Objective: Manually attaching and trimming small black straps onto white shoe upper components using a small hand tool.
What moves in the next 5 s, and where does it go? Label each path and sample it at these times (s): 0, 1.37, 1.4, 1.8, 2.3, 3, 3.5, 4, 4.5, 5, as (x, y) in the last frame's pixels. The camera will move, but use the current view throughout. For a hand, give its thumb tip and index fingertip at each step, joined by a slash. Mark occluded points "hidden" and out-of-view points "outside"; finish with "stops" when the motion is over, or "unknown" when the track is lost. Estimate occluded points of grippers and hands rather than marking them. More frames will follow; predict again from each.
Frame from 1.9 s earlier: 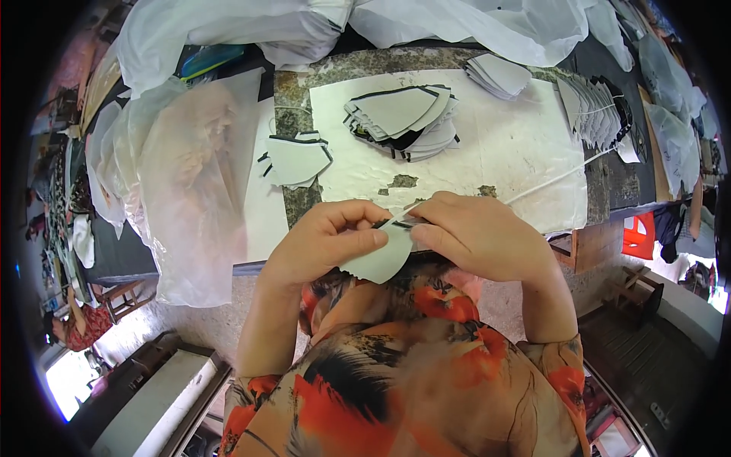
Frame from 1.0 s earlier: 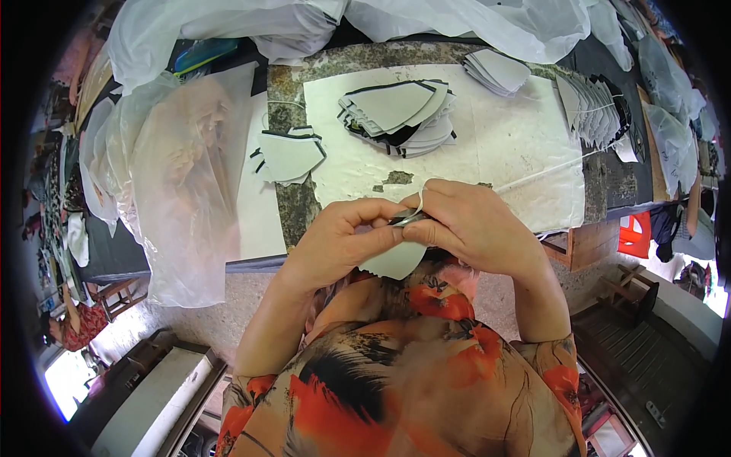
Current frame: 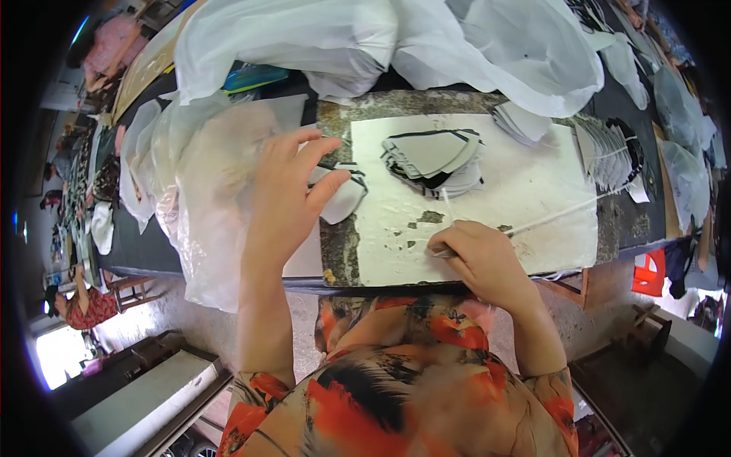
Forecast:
small metal thread snips: (443, 251) (468, 230) (469, 232) (460, 244) (448, 258) (487, 178) (477, 193) (478, 188) (492, 179) (486, 177)
long thin white strip: (546, 219) (555, 208) (555, 209) (535, 278) (566, 246) (578, 242) stops
left hand: (348, 179)/(344, 152) (425, 216)/(424, 208) (428, 215)/(428, 204) (431, 176)/(423, 127) (430, 177)/(420, 137) (430, 182)/(428, 134) (428, 181)/(430, 134) (430, 182)/(427, 145) (429, 173)/(435, 135) (431, 161)/(442, 136)
right hand: (446, 254)/(438, 245) (443, 239)/(444, 221) (445, 243)/(446, 222) (412, 328)/(409, 319) (417, 270)/(418, 268) (460, 181)/(462, 177) (457, 195)/(461, 184) (456, 184)/(460, 174) (466, 186)/(467, 185) (462, 183)/(465, 185)

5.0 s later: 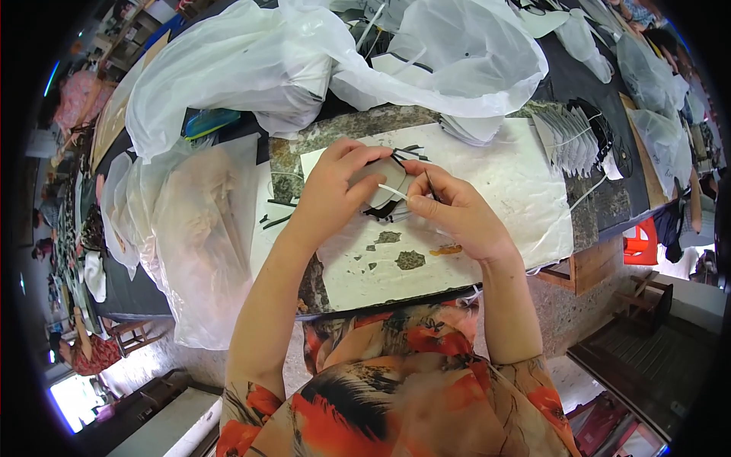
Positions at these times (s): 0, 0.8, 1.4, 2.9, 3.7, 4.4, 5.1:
white shoe upper piece with black trim: (383, 181) (373, 281) (354, 288) (360, 285) (364, 283) (372, 282) (383, 281)
small metal thread snips: (433, 190) (450, 209) (384, 275) (381, 248) (383, 253) (405, 251) (410, 250)
long thin white strip: (544, 235) (537, 236) (488, 247) (498, 234) (503, 234) (512, 227) (517, 223)
left hand: (379, 181)/(386, 155) (380, 259)/(383, 239) (364, 310)/(364, 288) (367, 307)/(363, 282) (366, 289)/(354, 265) (364, 291)/(367, 267) (362, 296)/(376, 266)
right hand: (410, 200)/(413, 201) (424, 214)/(428, 211) (357, 292)/(366, 289) (370, 257)/(382, 249) (374, 259)/(385, 252) (395, 255)/(405, 248) (399, 256)/(409, 246)

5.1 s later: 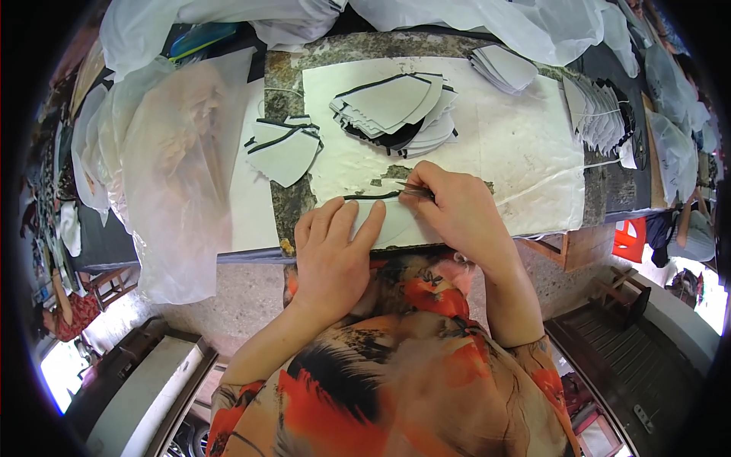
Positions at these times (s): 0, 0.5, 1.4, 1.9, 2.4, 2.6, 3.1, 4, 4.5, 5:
white shoe upper piece with black trim: (391, 223) (393, 223) (380, 237) (363, 247) (338, 258) (354, 247) (372, 237) (343, 218) (308, 185) (273, 153)
white shoe upper piece with black trim: (386, 101) (386, 101) (386, 101) (386, 101) (386, 101) (386, 101) (386, 101) (386, 101) (386, 101) (403, 107)
small metal thread snips: (419, 192) (418, 191) (410, 207) (404, 221) (397, 211) (394, 206) (395, 202) (430, 189) (410, 219) (456, 97)
long thin white strip: (541, 183) (542, 180) (541, 191) (540, 192) (538, 181) (539, 175) (544, 171) (541, 175) (544, 173) (558, 163)
left hand: (358, 239)/(379, 206) (362, 238)/(389, 205) (355, 251)/(358, 216) (370, 250)/(370, 225) (352, 233)/(352, 236) (361, 220)/(367, 217) (375, 215)/(376, 207) (345, 198)/(344, 189) (372, 102)/(363, 74) (388, 115)/(373, 98)
right hand: (407, 197)/(418, 188) (410, 195)/(419, 185) (397, 228)/(408, 206) (391, 241)/(392, 223) (419, 232)/(400, 214) (408, 217)/(398, 195) (400, 213)/(399, 199) (422, 194)/(410, 183) (413, 225)/(398, 211) (444, 97)/(433, 77)

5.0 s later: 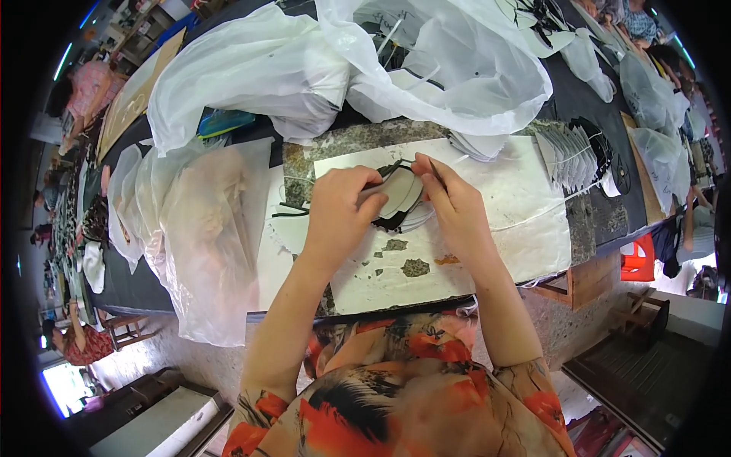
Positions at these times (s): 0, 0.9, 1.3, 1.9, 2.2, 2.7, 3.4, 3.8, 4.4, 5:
white shoe upper piece with black trim: (395, 190) (389, 241) (386, 265) (394, 275) (378, 282) (377, 281) (375, 287) (375, 288) (386, 288) (392, 286)
small metal thread snips: (437, 175) hidden hidden (434, 291) (405, 279) (396, 268) (393, 265) (392, 265) (401, 265) (409, 262)
long thin white strip: (531, 216) (517, 225) (513, 234) (511, 249) (504, 256) (502, 255) (503, 255) (503, 255) (510, 258) (520, 249)
left hand: (384, 197)/(371, 184) (380, 240)/(389, 220) (378, 264)/(380, 258) (386, 309)/(388, 285) (390, 320)/(390, 296) (390, 319)/(391, 297) (383, 316)/(389, 292) (381, 315)/(389, 291) (394, 316)/(376, 274) (389, 301)/(379, 272)
right hand: (427, 178)/(418, 160) (407, 268)/(384, 249) (408, 288)/(388, 271) (406, 293)/(410, 292) (383, 284)/(389, 280) (381, 268)/(389, 267) (384, 268)/(391, 266) (384, 268)/(391, 266) (395, 266)/(402, 264) (405, 263)/(412, 259)

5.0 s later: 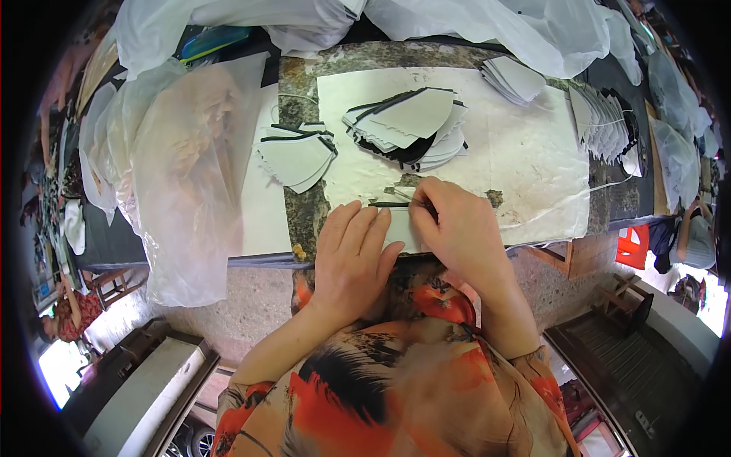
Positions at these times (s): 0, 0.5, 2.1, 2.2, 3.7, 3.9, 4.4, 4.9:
white shoe upper piece with black trim: (401, 230) (408, 229) (413, 230) (414, 227) (391, 258) (372, 263) (397, 244) (398, 247)
small metal thread snips: (423, 203) (434, 201) (439, 197) (445, 182) hidden hidden (436, 211) (425, 214)
long thin white strip: (548, 207) (551, 210) (556, 207) (557, 208) (557, 206) (546, 203) (571, 194) (562, 192)
left hand: (395, 246)/(387, 211) (395, 245)/(394, 212) (401, 251)/(404, 201) (404, 250)/(384, 195) (395, 239)/(388, 237) (382, 250)/(375, 247) (397, 220)/(400, 212) (405, 221)/(408, 216)
right hand: (418, 204)/(425, 200) (427, 201)/(436, 196) (437, 201)/(445, 191) (439, 195)/(448, 189) (421, 232)/(414, 218) (426, 254)/(428, 247) (430, 236)/(424, 208) (427, 229)/(428, 216)

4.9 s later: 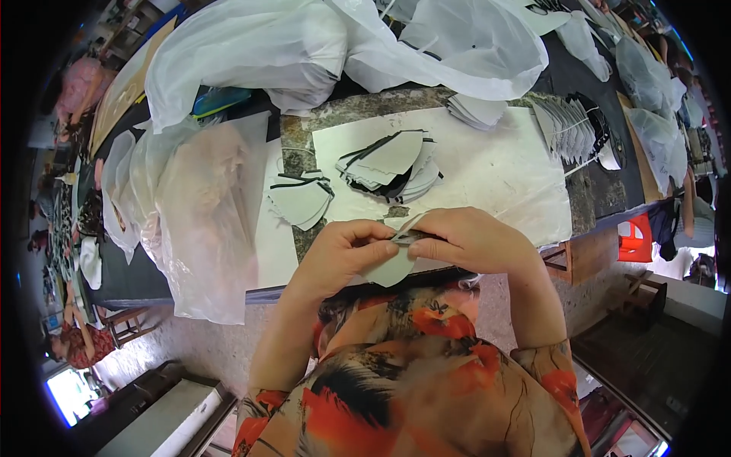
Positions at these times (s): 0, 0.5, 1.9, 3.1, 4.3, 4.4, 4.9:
white shoe upper piece with black trim: (389, 265) (399, 260) (296, 200) stops
white shoe upper piece with black trim: (393, 153) (393, 153) (393, 153) (395, 173) (376, 249) stops
small metal thread snips: (411, 236) (410, 228) (440, 228) hidden (398, 238) (391, 235) (391, 231)
long thin white strip: (530, 197) (527, 192) (530, 199) (546, 218) (511, 223) stops
left hand: (395, 245)/(398, 241) (401, 241)/(405, 236) (400, 216)/(399, 217) (386, 155)/(387, 162) (385, 281)/(385, 259) stops
right hand: (413, 248)/(416, 239) (413, 240)/(415, 230) (421, 232)/(414, 223) (409, 212)/(402, 197) (378, 240)/(391, 243) (377, 239)/(389, 241) (377, 234)/(390, 234)

